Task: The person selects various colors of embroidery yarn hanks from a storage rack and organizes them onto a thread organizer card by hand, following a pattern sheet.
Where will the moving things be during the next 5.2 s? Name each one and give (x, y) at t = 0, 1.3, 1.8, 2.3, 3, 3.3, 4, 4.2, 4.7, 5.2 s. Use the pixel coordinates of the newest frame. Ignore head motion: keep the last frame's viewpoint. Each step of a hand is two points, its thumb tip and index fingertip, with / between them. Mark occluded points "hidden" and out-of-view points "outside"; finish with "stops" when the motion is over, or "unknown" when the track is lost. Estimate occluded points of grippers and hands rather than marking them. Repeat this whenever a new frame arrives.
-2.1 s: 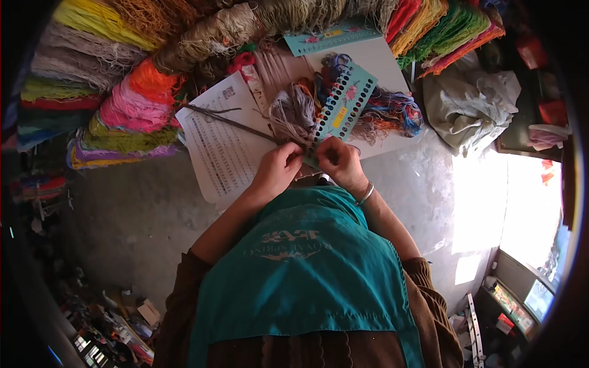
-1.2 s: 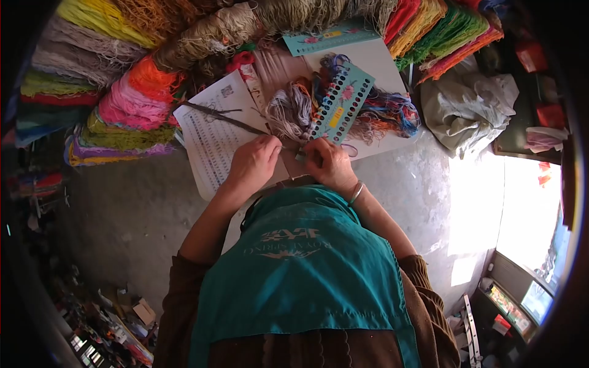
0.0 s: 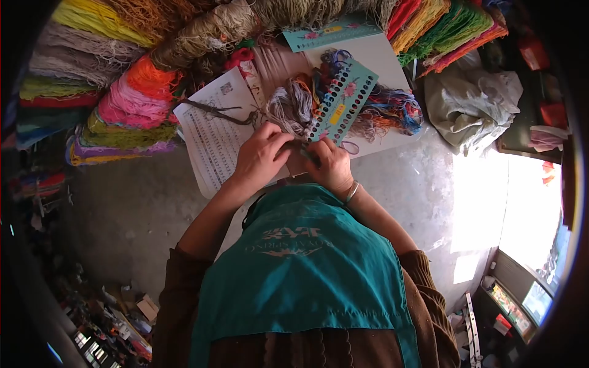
teal thread organizer card with threads: (341, 109) (329, 109) hidden (525, 65) (323, 91) (324, 91) (323, 91) (323, 92) stops
dark gray-brown yarn length: (247, 121) (221, 118) hidden hidden hidden hidden hidden hidden hidden hidden
left hand: (286, 150)/(287, 139) (225, 162)/(224, 153) (225, 164)/(216, 148) (209, 169)/(203, 158) (210, 179)/(206, 167) (212, 178)/(209, 166) (214, 182)/(214, 168) (215, 183)/(216, 169) (215, 184)/(217, 169) (222, 176)/(219, 164)
right hand: (309, 160)/(312, 151) (357, 92)/(354, 87) unknown

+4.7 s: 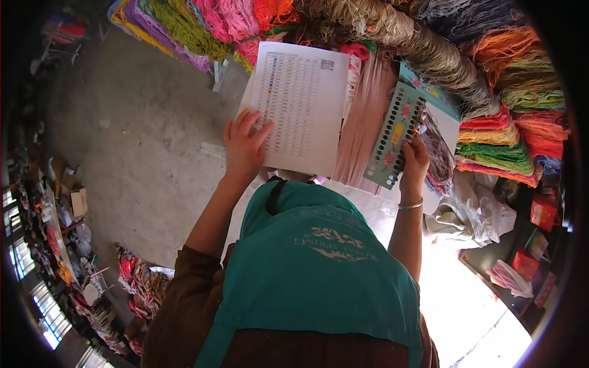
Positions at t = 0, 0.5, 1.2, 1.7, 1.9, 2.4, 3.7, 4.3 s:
left hand: (257, 139)/(271, 126) (272, 136)/(277, 124) (496, 113)/(505, 106) (493, 108)/(503, 102) (492, 106)/(502, 101) (498, 112)/(506, 107) (496, 107)/(503, 101) (496, 106)/(506, 105)
right hand: (406, 143)/(407, 139) (441, 163)/(443, 157) (476, 133)/(474, 131) (481, 117)/(481, 117) (480, 124)/(479, 124) (483, 125)/(482, 122) (485, 135)/(484, 134) (487, 127)/(485, 123)

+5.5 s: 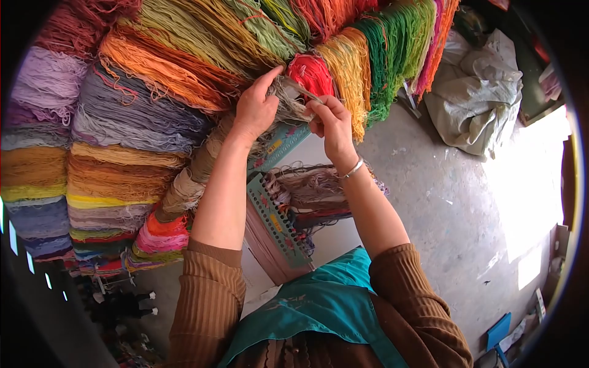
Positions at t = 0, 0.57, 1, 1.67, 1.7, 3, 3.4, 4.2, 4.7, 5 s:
gray-beige yarn strands: (306, 93) (346, 98) (371, 99) (379, 103) (379, 103) (531, 52) (547, 181) (511, 274) (429, 275) (362, 283)
left hand: (273, 94)/(280, 68) (276, 93)/(285, 70) (281, 92)/(281, 68) (329, 131)/(327, 108) (337, 129)/(336, 107) (283, 66)/(283, 76) (283, 66)/(280, 74) (464, 278)/(487, 252) (345, 294)/(349, 295) (292, 308)/(296, 308)
right hand: (313, 104)/(310, 106) (377, 113)/(364, 112) (398, 110)/(395, 112) (403, 117)/(401, 118) (401, 119)/(399, 120) unknown

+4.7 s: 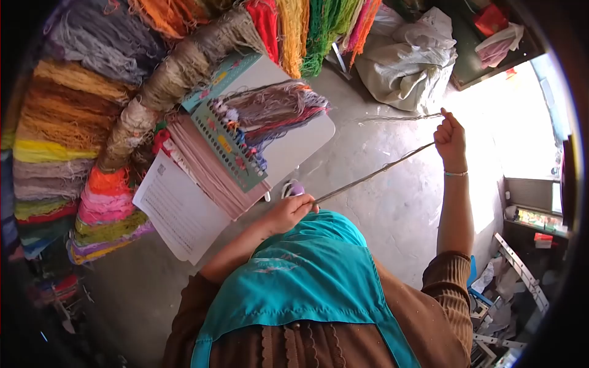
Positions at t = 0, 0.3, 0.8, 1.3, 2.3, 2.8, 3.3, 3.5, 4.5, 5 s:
gray-beige yarn strands: (391, 166) (324, 197) (294, 210) (251, 256) (271, 222) (224, 280) (217, 301) (202, 297) (196, 291) (178, 307)
left hand: (311, 206)/(314, 209) (254, 252)/(258, 251) (211, 286)/(214, 285) (229, 268)/(220, 256) (205, 293)/(206, 291) (228, 284)/(239, 279) (206, 295)/(211, 289) (183, 297)/(184, 289) (140, 310)/(140, 308) (160, 308)/(159, 299)
right hand: (447, 113)/(441, 109) (389, 109)/(380, 115) (333, 135)/(329, 144) (250, 240)/(250, 252) (300, 192)/(300, 197) (222, 279)/(221, 285) (218, 300)/(217, 301) (221, 301)/(221, 301) (271, 254)/(275, 252) (217, 278)/(216, 273)

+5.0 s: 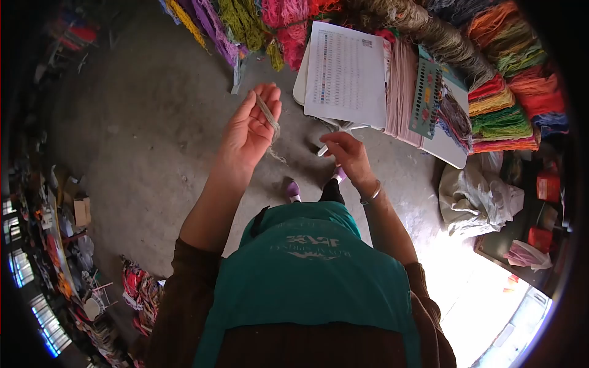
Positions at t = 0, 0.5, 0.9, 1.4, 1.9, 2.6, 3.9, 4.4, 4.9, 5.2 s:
gray-beige yarn strands: (270, 118) (295, 144) (314, 154) (319, 138) (318, 138) (326, 142) (333, 146) stops
left hand: (249, 92)/(260, 87) (286, 122)/(311, 122) (306, 133)/(325, 132) (313, 138)/(322, 132) (310, 134)/(319, 131) (310, 140)/(329, 136) (321, 143)/(341, 138) stops
right hand: (331, 147)/(326, 143) (300, 149)/(292, 147) (318, 147)/(314, 142) (327, 145)/(324, 145) (331, 144)/(326, 143) (328, 151)/(325, 148) (335, 153)/(332, 151) stops

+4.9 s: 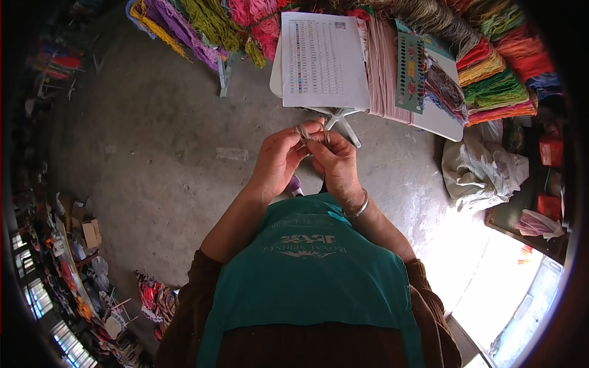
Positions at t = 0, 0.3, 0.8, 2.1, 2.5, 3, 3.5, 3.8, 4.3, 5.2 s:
gray-beige yarn strands: (310, 135) (310, 135) (314, 138) (459, 223) (450, 211) (439, 184) (520, 164) (525, 125) (514, 120) (465, 84)
left hand: (295, 133)/(316, 125) (295, 133)/(317, 125) (283, 134)/(299, 137) (134, 147)/(133, 147) (313, 171)/(309, 175) (435, 173)/(425, 175) (497, 13)/(494, 21) (531, 69)/(528, 77) (513, 92)/(509, 93) (452, 22)/(449, 20)
right hand: (311, 143)/(308, 141) (313, 142)/(310, 143) (345, 134)/(341, 138) (498, 230)/(499, 224) (468, 216)/(468, 195) (455, 188)/(449, 192) (505, 176)/(504, 181) (517, 134)/(515, 137) (516, 126)/(512, 129) (470, 122)/(464, 123)

